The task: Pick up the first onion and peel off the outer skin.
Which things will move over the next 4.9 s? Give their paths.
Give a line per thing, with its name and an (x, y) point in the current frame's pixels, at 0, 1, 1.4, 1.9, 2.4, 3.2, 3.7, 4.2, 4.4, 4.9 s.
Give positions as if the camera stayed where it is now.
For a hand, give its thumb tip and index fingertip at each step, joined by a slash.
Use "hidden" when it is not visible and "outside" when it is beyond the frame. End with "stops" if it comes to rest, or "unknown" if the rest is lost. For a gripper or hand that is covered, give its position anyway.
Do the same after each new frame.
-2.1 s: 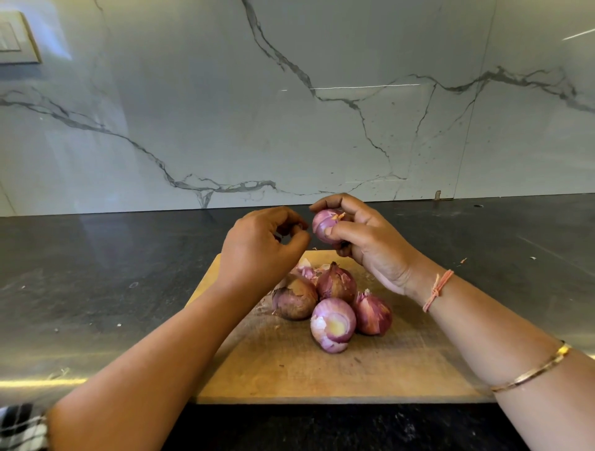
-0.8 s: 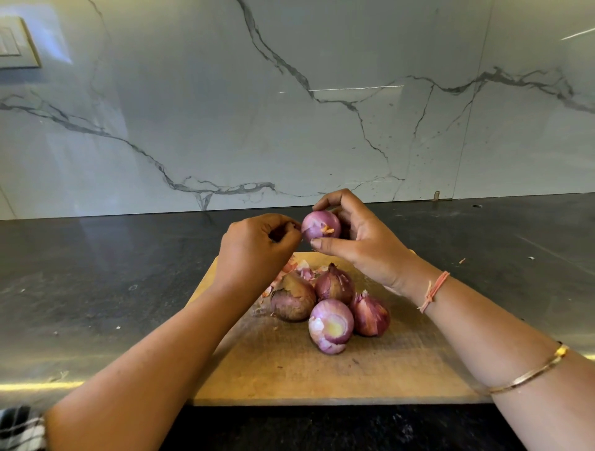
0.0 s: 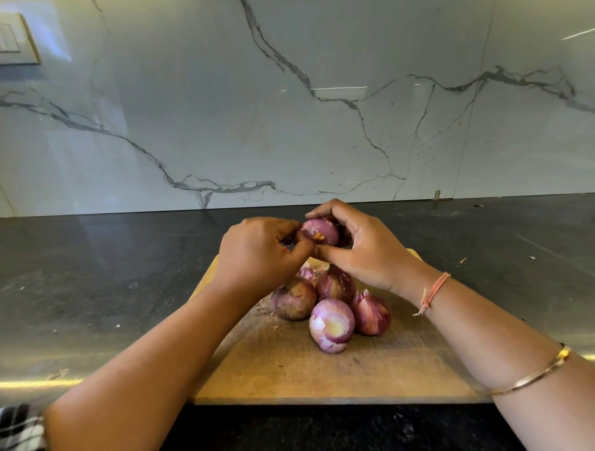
left hand: (307, 226)/(306, 238) (315, 225)/(313, 222) (306, 230)/(310, 225) (289, 223)/(295, 223) (318, 232)/(317, 213) (307, 235)/(314, 219) (314, 237)/(312, 219) (306, 238)/(309, 219) (288, 229)/(300, 220) (292, 228)/(302, 227)

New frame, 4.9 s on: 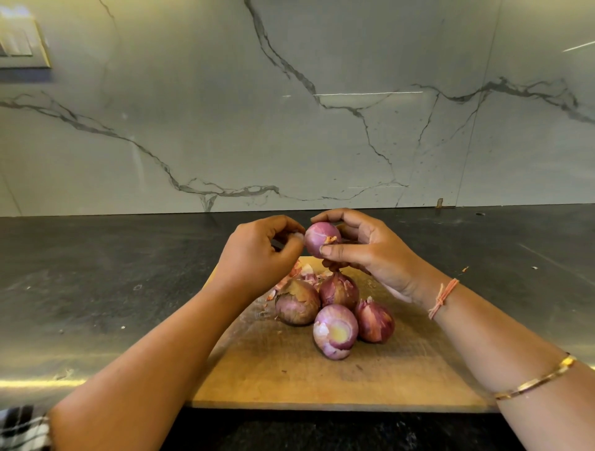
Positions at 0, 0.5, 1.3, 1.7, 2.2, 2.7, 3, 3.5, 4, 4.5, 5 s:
left hand: (297, 233)/(307, 233) (311, 240)/(313, 234) (307, 240)/(311, 231) (317, 237)/(317, 223) (315, 237)/(317, 228) (314, 238)/(319, 232) (307, 234)/(311, 234) (290, 221)/(299, 226) (321, 229)/(321, 231) (307, 225)/(310, 219) (305, 226)/(310, 222)
right hand: (318, 253)/(310, 223) (318, 244)/(320, 219) (314, 247)/(319, 221) (320, 253)/(307, 222) (318, 255)/(314, 226) (313, 257)/(312, 232) (311, 259)/(312, 232) (314, 247)/(313, 217) (317, 254)/(314, 224) (320, 241)/(307, 207) (315, 233)/(307, 227)

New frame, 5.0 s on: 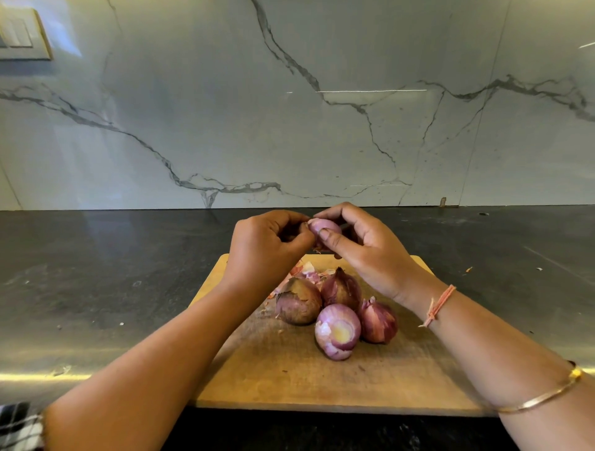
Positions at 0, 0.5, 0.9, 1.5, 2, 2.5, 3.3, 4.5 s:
small purple onion: (324, 233) (326, 236) (331, 235) (330, 226) (322, 234) (321, 235) (342, 227) (328, 239)
left hand: (308, 224)/(313, 220) (307, 224)/(315, 228) (302, 224)/(312, 230) (315, 230)/(322, 218) (321, 232)/(321, 223) (305, 227)/(314, 223) (291, 225)/(295, 217) (310, 234)/(316, 229)
right hand: (318, 231)/(310, 224) (325, 229)/(312, 225) (338, 228)/(319, 225) (336, 222)/(319, 210) (323, 231)/(315, 219) (328, 229)/(307, 218) (343, 212)/(326, 210) (309, 251)/(319, 231)

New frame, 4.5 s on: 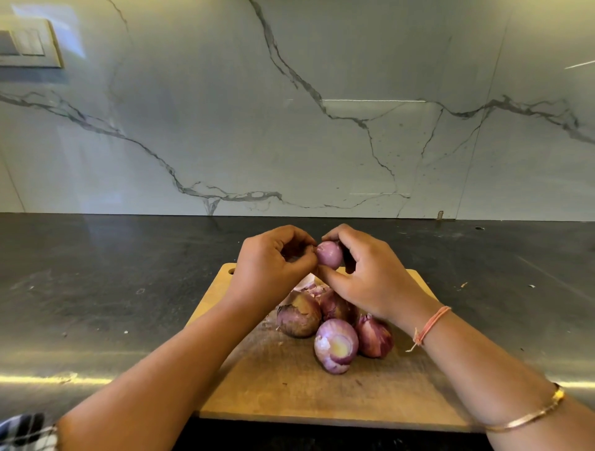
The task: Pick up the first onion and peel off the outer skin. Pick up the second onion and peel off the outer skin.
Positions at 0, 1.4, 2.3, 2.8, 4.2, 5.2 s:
small purple onion: (328, 255) (340, 245) (332, 253) (337, 254) (436, 258) (438, 275)
left hand: (311, 249)/(318, 245) (299, 234)/(305, 231) (315, 249)/(311, 240) (314, 251)/(298, 236) (298, 233)/(301, 229) (281, 228)/(283, 224)
right hand: (310, 266)/(320, 247) (332, 249)/(326, 233) (314, 264)/(324, 246) (324, 257)/(318, 245) (428, 260)/(430, 248) (375, 242)/(371, 229)

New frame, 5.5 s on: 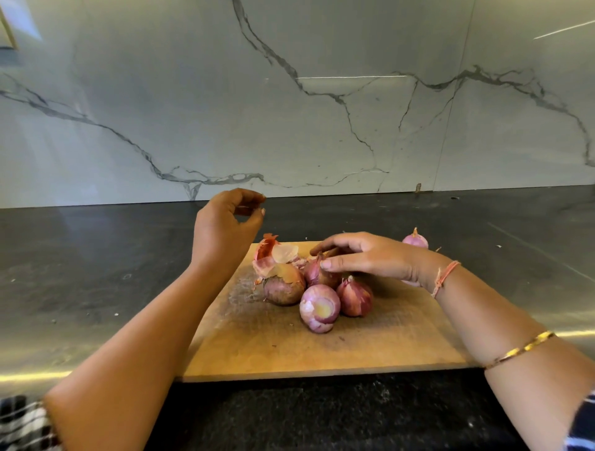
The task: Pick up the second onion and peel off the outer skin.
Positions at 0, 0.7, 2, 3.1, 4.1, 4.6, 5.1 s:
dark red onion: (323, 273) (321, 232) (304, 224) (318, 215) (306, 222) (309, 218) (313, 218)
left hand: (259, 207)/(261, 195) (305, 219)/(302, 211) (286, 220)/(288, 219) (302, 224)/(299, 223) (290, 214)/(297, 209) (289, 210)/(294, 209) (300, 212)/(301, 204)
right hand: (317, 263)/(307, 253) (318, 233)/(311, 215) (293, 232)/(300, 209) (321, 216)/(307, 200) (308, 224)/(292, 208) (310, 219)/(301, 201) (318, 208)/(302, 209)

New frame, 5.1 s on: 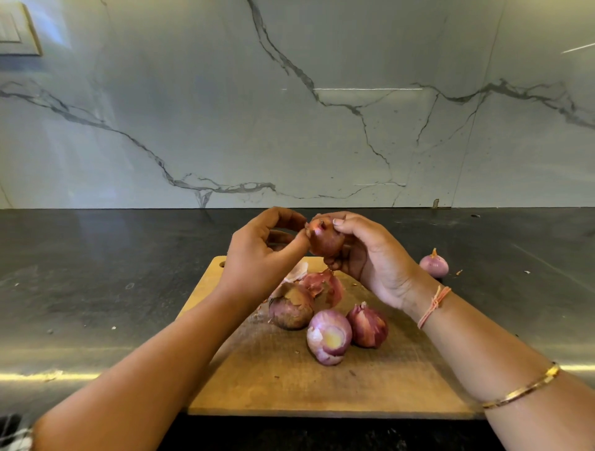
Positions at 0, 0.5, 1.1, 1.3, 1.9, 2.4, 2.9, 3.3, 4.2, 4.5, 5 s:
left hand: (312, 228)/(313, 221) (320, 236)/(315, 212) (308, 235)/(307, 216) (306, 237)/(307, 218) (307, 227)/(310, 211) (301, 238)/(303, 223) (333, 248)/(317, 213) (333, 255)/(314, 226) (324, 244)/(311, 207) (314, 243)/(317, 208) (307, 231)/(312, 218)
right hand: (331, 226)/(313, 226) (320, 234)/(310, 214) (313, 244)/(305, 210) (313, 247)/(305, 212) (319, 237)/(309, 209) (316, 247)/(308, 213) (330, 229)/(315, 219) (331, 230)/(309, 225) (335, 225)/(329, 213) (324, 239)/(314, 214) (314, 248)/(310, 218)

